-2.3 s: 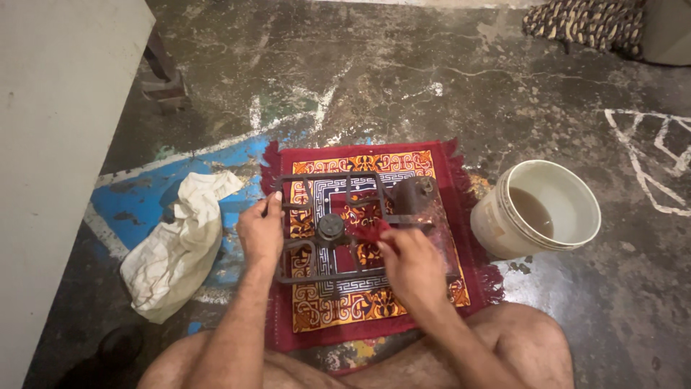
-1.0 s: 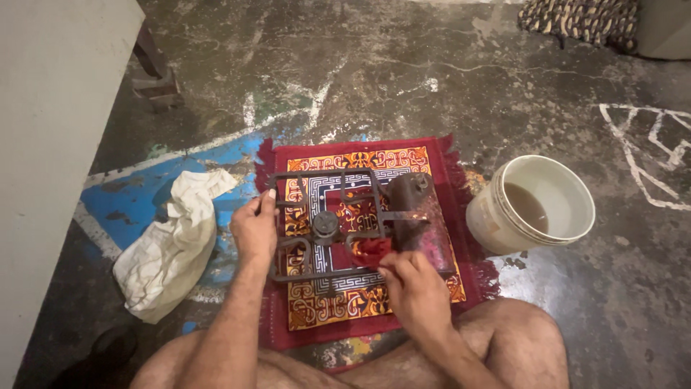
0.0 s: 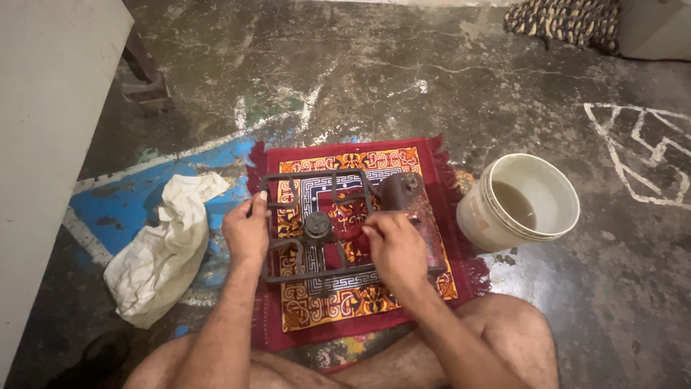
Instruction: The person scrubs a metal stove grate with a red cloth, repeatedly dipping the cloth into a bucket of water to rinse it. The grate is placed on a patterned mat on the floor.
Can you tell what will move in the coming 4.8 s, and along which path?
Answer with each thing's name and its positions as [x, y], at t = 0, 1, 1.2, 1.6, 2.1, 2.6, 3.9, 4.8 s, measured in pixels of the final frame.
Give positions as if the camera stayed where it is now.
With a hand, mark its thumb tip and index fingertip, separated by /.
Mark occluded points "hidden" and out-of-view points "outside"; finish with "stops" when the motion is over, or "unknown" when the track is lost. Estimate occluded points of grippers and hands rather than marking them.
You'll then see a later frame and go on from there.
red cloth: [357, 233] [400, 218] [400, 218] [400, 218] [398, 217] [378, 205] [427, 196] [422, 224]
right hand: [367, 227]/[370, 223] [416, 205]/[420, 203] [373, 207]/[377, 206] [412, 204]/[420, 202] [410, 208]/[414, 204] [385, 210]/[388, 206] [427, 189]/[428, 186] [436, 225]/[437, 222]

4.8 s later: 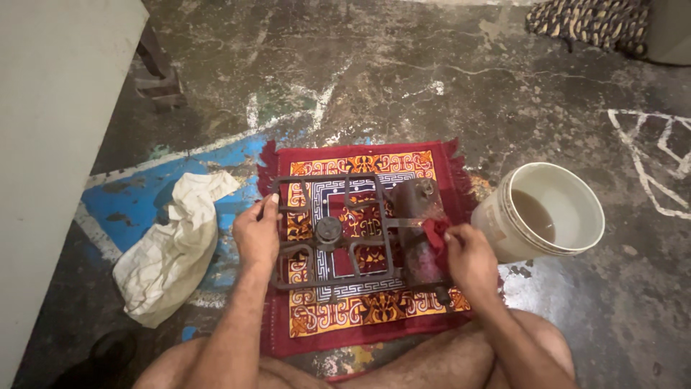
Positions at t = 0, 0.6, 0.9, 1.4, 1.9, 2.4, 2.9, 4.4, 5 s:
red cloth: [435, 232] [439, 238] [439, 203] [428, 257] [426, 261] [410, 258] [401, 257] [385, 297] [389, 295]
right hand: [450, 234]/[451, 230] [446, 241]/[448, 240] [441, 196]/[444, 193] [448, 249]/[449, 246] [444, 255]/[444, 251] [419, 245]/[418, 240] [410, 244]/[409, 241] [398, 281]/[399, 265] [401, 289]/[405, 271]

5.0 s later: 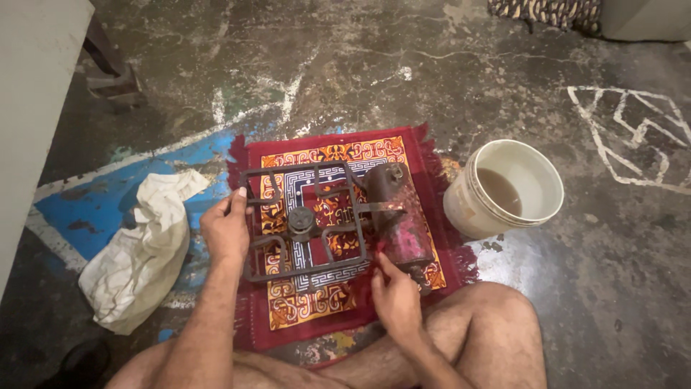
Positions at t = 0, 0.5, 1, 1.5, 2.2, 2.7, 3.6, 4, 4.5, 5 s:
red cloth: [366, 279] [365, 280] [361, 282] [354, 287] [364, 281] [365, 231] [349, 178] [359, 226] [345, 200] [349, 239]
right hand: [377, 273]/[381, 255] [377, 266]/[379, 248] [374, 266]/[378, 248] [370, 268]/[373, 249] [375, 271]/[380, 254] [371, 218]/[374, 195] [358, 192]/[358, 182] [354, 244]/[354, 238] [346, 197]/[346, 191] [356, 235]/[355, 233]

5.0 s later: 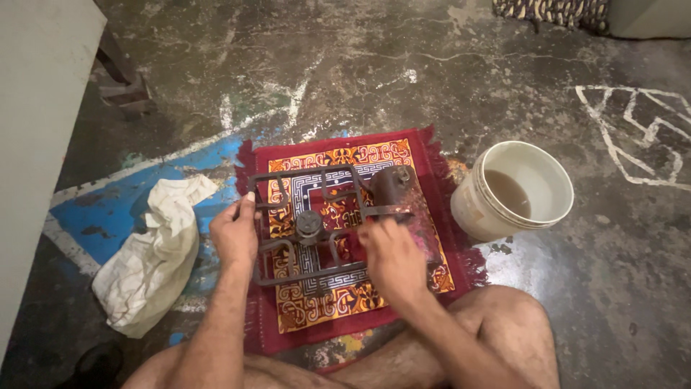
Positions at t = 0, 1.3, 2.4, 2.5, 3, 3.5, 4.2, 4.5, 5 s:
red cloth: [356, 242] hidden [348, 222] [342, 231] [351, 197] [366, 244] [357, 221] [353, 213] [364, 228]
right hand: [363, 238]/[362, 237] [341, 242]/[331, 234] [332, 258]/[327, 256] [338, 270]/[334, 267] [350, 222]/[356, 209] [365, 273]/[367, 266] [363, 241]/[363, 233] [369, 220]/[370, 208] [364, 249]/[368, 242]

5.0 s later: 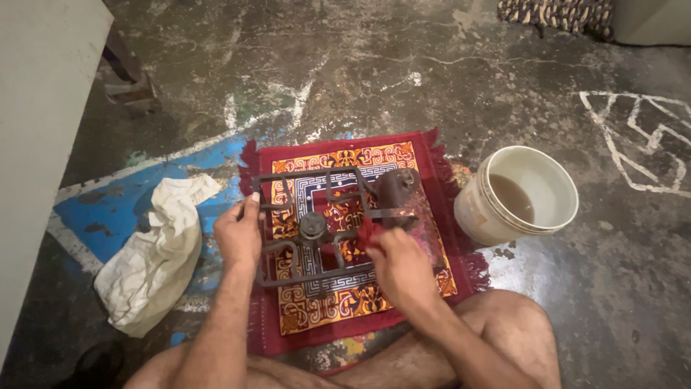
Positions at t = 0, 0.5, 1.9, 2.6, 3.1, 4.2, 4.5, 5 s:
red cloth: [369, 232] hidden [356, 195] [347, 167] [293, 173] [326, 168] stops
right hand: [369, 253]/[373, 246] [367, 215]/[369, 208] [361, 192]/[363, 192] [355, 174]/[354, 165] [299, 175]/[291, 173] [334, 162]/[333, 160] [270, 171]/[269, 167] [339, 159]/[342, 155]

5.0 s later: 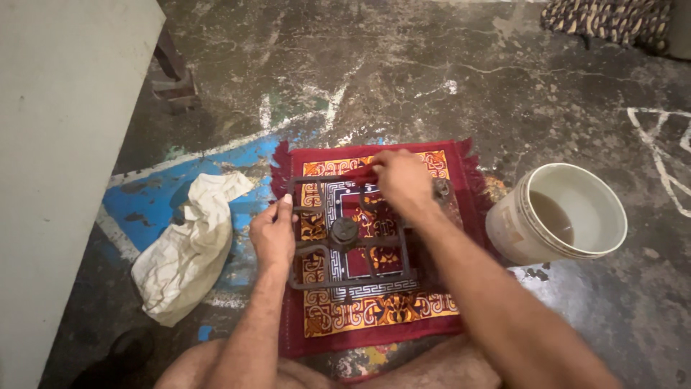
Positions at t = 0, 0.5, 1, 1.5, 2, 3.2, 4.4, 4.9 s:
red cloth: [363, 172] [295, 182] [315, 175] [317, 174] [299, 189] [282, 245] [296, 273] [276, 254]
left hand: [287, 198]/[287, 199] [284, 197]/[289, 200] [285, 199]/[295, 209] [283, 204]/[295, 214] [287, 215]/[290, 205] [281, 203]/[290, 212] stops
right hand: [375, 166]/[377, 162] [298, 179]/[297, 177] [313, 171]/[317, 170] [314, 161]/[314, 162] [286, 224]/[281, 219] [293, 275]/[285, 266] [320, 301]/[303, 280] [294, 279]/[282, 253]

